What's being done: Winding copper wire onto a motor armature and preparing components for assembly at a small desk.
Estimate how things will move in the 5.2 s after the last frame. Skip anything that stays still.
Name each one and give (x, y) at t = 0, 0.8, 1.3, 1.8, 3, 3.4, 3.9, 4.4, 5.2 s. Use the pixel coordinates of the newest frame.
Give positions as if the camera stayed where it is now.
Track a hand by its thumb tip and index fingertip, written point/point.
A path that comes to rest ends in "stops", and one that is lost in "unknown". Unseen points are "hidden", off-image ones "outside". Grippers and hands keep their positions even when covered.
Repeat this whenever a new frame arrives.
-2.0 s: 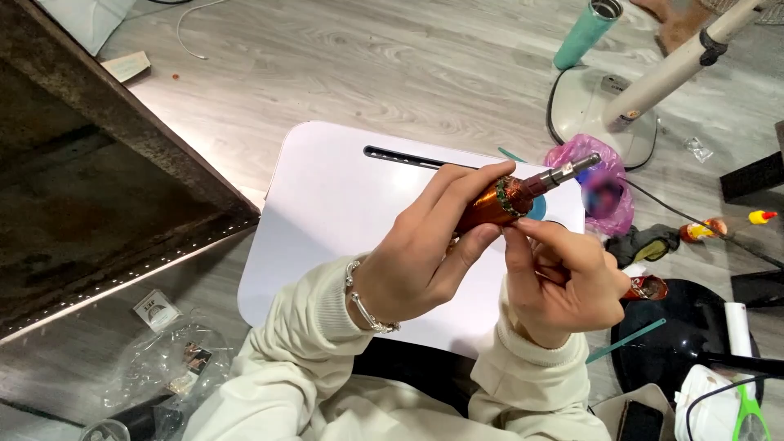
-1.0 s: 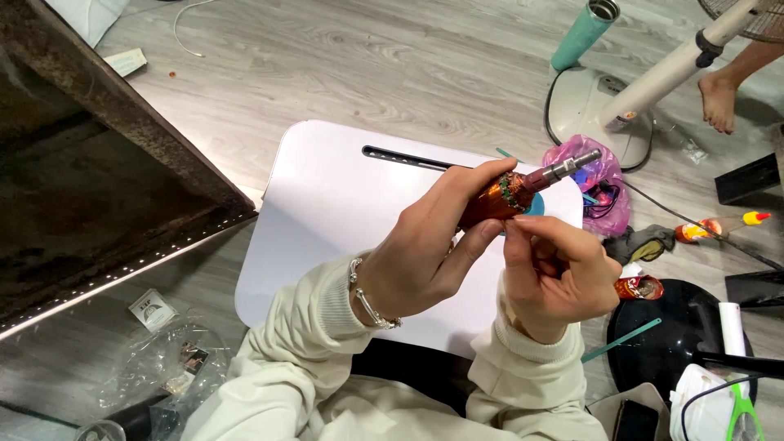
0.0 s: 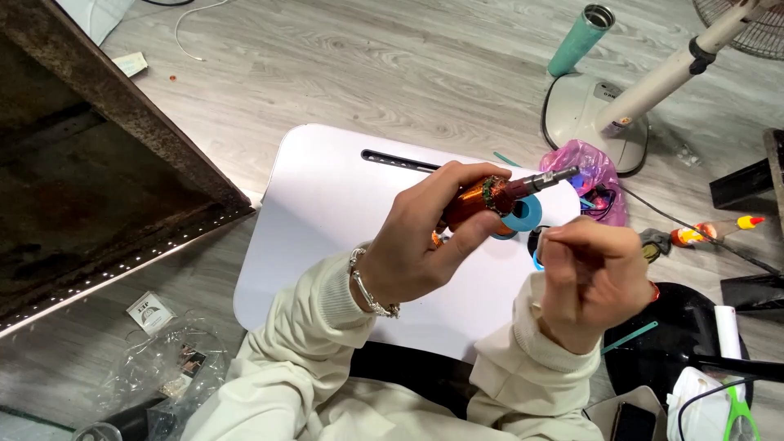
copper-wound motor armature: (488, 197) (492, 195) (487, 190) (490, 199) (502, 209) stops
thin copper wire strand: (543, 233) (587, 205) (623, 216) hidden (633, 293) (646, 287) (607, 273) (578, 252) (574, 250)
left hand: (492, 216)/(502, 175) (483, 204)/(508, 178) (470, 193)/(504, 177) (484, 205)/(509, 185) (496, 219)/(517, 193) stops
right hand: (559, 231)/(562, 234) (515, 310)/(603, 218) (609, 287)/(641, 233) (600, 281)/(567, 251) (598, 255)/(556, 231) (597, 237)/(552, 232) (557, 235)/(542, 228) (560, 235)/(542, 227) (554, 228)/(534, 226)

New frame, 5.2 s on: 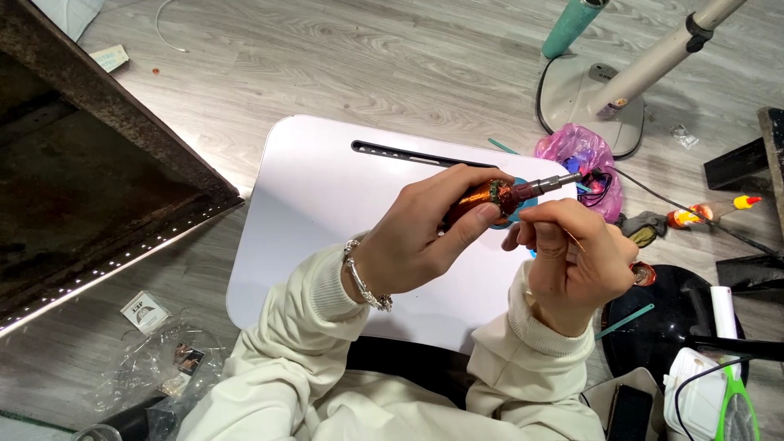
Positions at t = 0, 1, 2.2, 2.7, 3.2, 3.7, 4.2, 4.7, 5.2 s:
copper-wound motor armature: (495, 197) (497, 202) (483, 185) stops
thin copper wire strand: (570, 236) (537, 228) hidden (535, 217) (571, 229) (551, 222) (543, 212) (538, 208) (530, 207)
right hand: (549, 214)/(528, 213) (539, 213)/(518, 218) (529, 206)/(518, 192) (533, 199)/(518, 192) (536, 196)/(520, 192) (531, 196)/(519, 191) (534, 196)/(520, 185) (529, 197)/(514, 187) (525, 196)/(514, 185)

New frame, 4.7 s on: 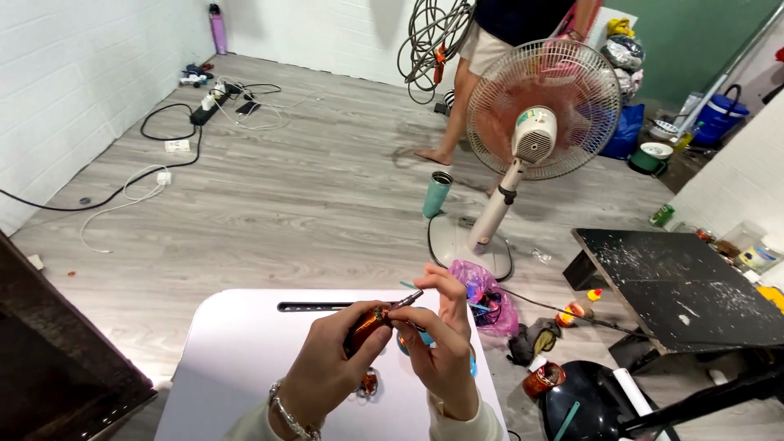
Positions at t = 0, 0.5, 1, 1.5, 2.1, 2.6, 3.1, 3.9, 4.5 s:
copper-wound motor armature: (374, 321) (375, 320) (373, 322) (374, 319) (374, 321) (377, 333) (381, 343) (378, 340) (375, 339)
thin copper wire strand: (410, 325) (406, 325) (402, 322) (399, 319) (398, 322) (400, 328) (404, 340) (429, 329) (457, 329)
left hand: (386, 329)/(395, 319) (388, 328)/(395, 319) (389, 327)/(392, 320) (386, 326)/(390, 321) (385, 329)/(386, 324) (388, 338)/(389, 338) (390, 348)/(387, 354) (383, 347)/(377, 352) (380, 343)/(379, 347)
right hand: (402, 318)/(391, 313) (400, 318)/(392, 312) (399, 321)/(390, 316) (398, 322)/(389, 316) (400, 326)/(394, 317) (403, 331)/(399, 326) (399, 345)/(402, 341) (433, 329)/(432, 327) (476, 321)/(478, 320)

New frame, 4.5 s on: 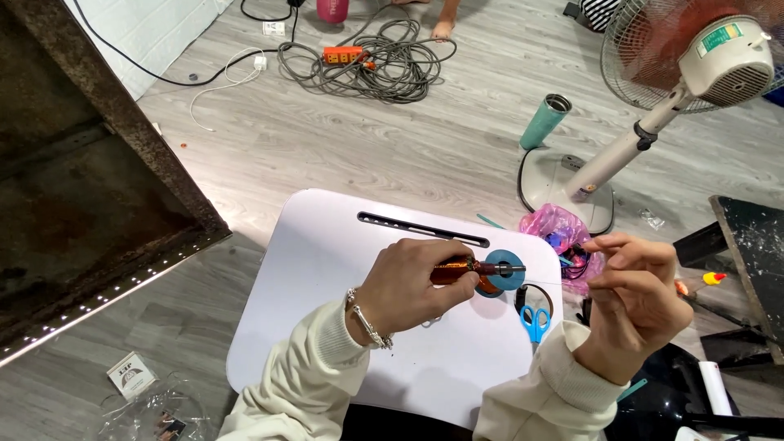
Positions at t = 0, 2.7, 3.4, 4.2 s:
thin copper wire strand: (564, 283) hidden (538, 268) (513, 281)
left hand: (468, 276)/(464, 278) (483, 269)/(486, 254) (478, 282)/(482, 265) (474, 284)/(475, 273)
right hand: (592, 282)/(594, 279) outside (539, 269)/(532, 249) (505, 280)/(504, 271)

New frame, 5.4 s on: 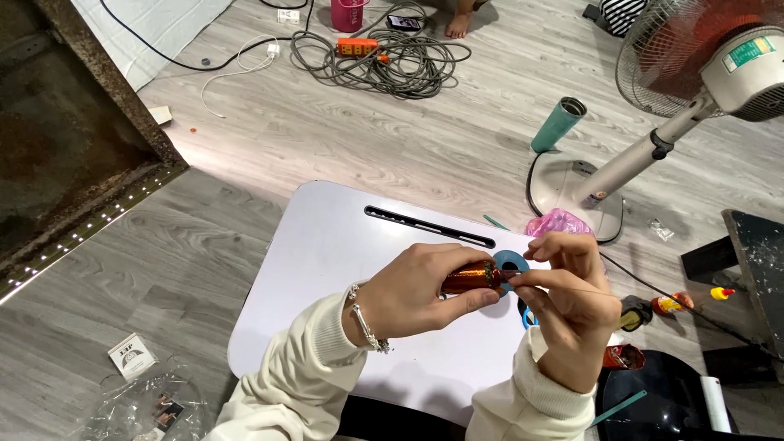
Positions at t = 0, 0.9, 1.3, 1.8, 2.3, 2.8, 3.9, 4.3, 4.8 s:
copper-wound motor armature: (480, 277) (482, 277) (482, 279) (482, 273) (485, 272) (483, 270) (468, 244) (457, 257) (448, 248)
thin copper wire strand: (564, 289) (544, 281) (565, 280) (562, 294) (556, 289) (546, 287) (524, 263) (505, 253) (581, 236)
left hand: (494, 299)/(493, 267) (494, 298)/(493, 267) (496, 305)/(495, 271) (491, 296)/(493, 258) (490, 287)/(493, 257) (491, 289)/(494, 253) (496, 286)/(489, 232) (480, 271)/(483, 261) (480, 254)/(467, 251)
right hand: (519, 284)/(515, 279) (521, 282)/(515, 275) (514, 279)/(510, 272) (519, 290)/(514, 282) (519, 286)/(515, 279) (512, 284)/(509, 275) (533, 265)/(529, 258) (494, 253)/(494, 252) (602, 244)/(599, 246)

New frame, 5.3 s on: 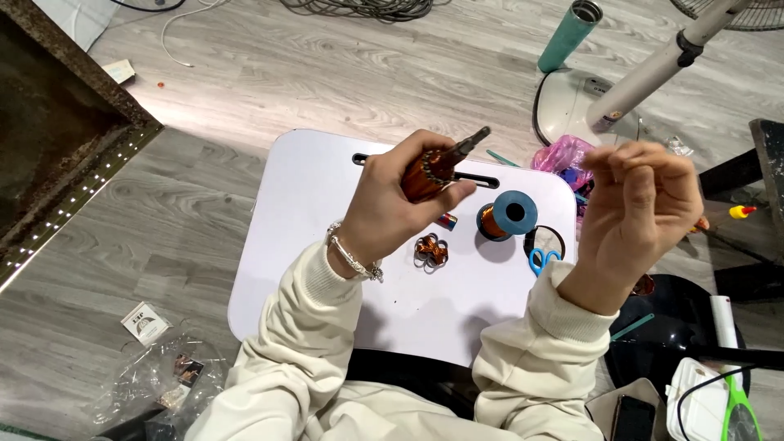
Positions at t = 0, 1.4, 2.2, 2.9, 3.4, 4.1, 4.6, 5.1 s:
copper-wound motor armature: (432, 170) (460, 195) (452, 199) (463, 207) (469, 206) (481, 199) (486, 180) (479, 173)
thin copper wire strand: (594, 167) (588, 215) (553, 215) (503, 221) (503, 224) (507, 223) (501, 222) (482, 215)
left hand: (472, 191)/(453, 161) (485, 230)/(481, 181) (483, 218)/(472, 194) (491, 226)/(482, 203) (495, 230)/(491, 198) (469, 209)/(501, 177) (468, 198)/(493, 159) (460, 183)/(495, 149)
right hand: (638, 168)/(634, 165) (653, 209)/(642, 210) (628, 220)/(624, 215) (497, 223)/(506, 218) (500, 222)/(508, 218) (519, 217)/(524, 218) (510, 229)/(515, 226) (487, 220)/(489, 218)

